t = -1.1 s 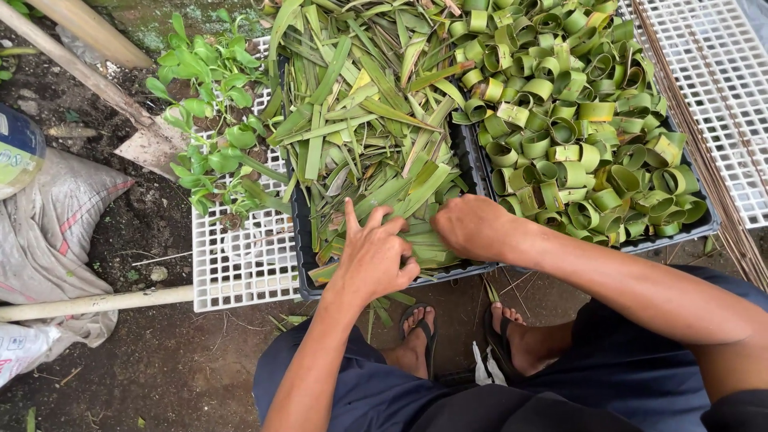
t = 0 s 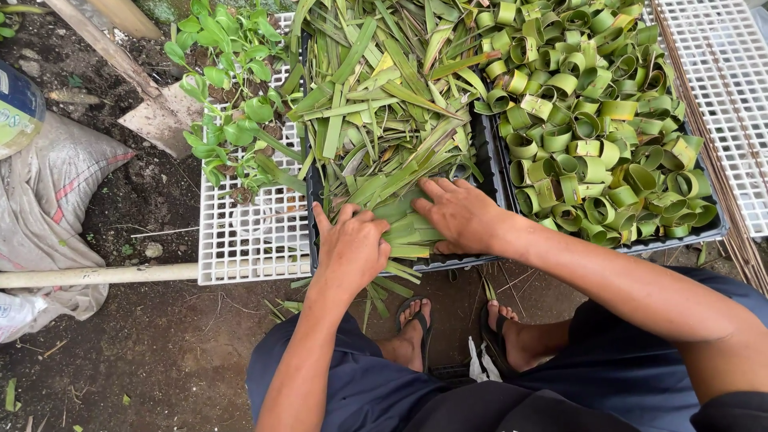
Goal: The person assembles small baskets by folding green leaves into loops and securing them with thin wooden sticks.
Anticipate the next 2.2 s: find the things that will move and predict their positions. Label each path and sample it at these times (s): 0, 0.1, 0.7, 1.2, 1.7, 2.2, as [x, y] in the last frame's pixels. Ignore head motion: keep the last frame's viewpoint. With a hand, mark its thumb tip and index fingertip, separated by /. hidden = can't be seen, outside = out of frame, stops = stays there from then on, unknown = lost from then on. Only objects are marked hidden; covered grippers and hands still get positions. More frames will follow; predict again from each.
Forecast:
bunch of green leaf strips: [404, 221] [404, 221] [400, 220] [427, 181] [459, 180] [416, 158]
left hand: [378, 244]/[386, 233] [378, 244]/[386, 234] [379, 238]/[392, 225] [369, 187]/[373, 158] [441, 215]/[432, 136] [409, 182]/[411, 157]
right hand: [439, 249]/[417, 204] [440, 248]/[414, 199] [431, 214]/[424, 210] [479, 182]/[461, 178] [471, 185]/[449, 172] [455, 112]/[440, 59]

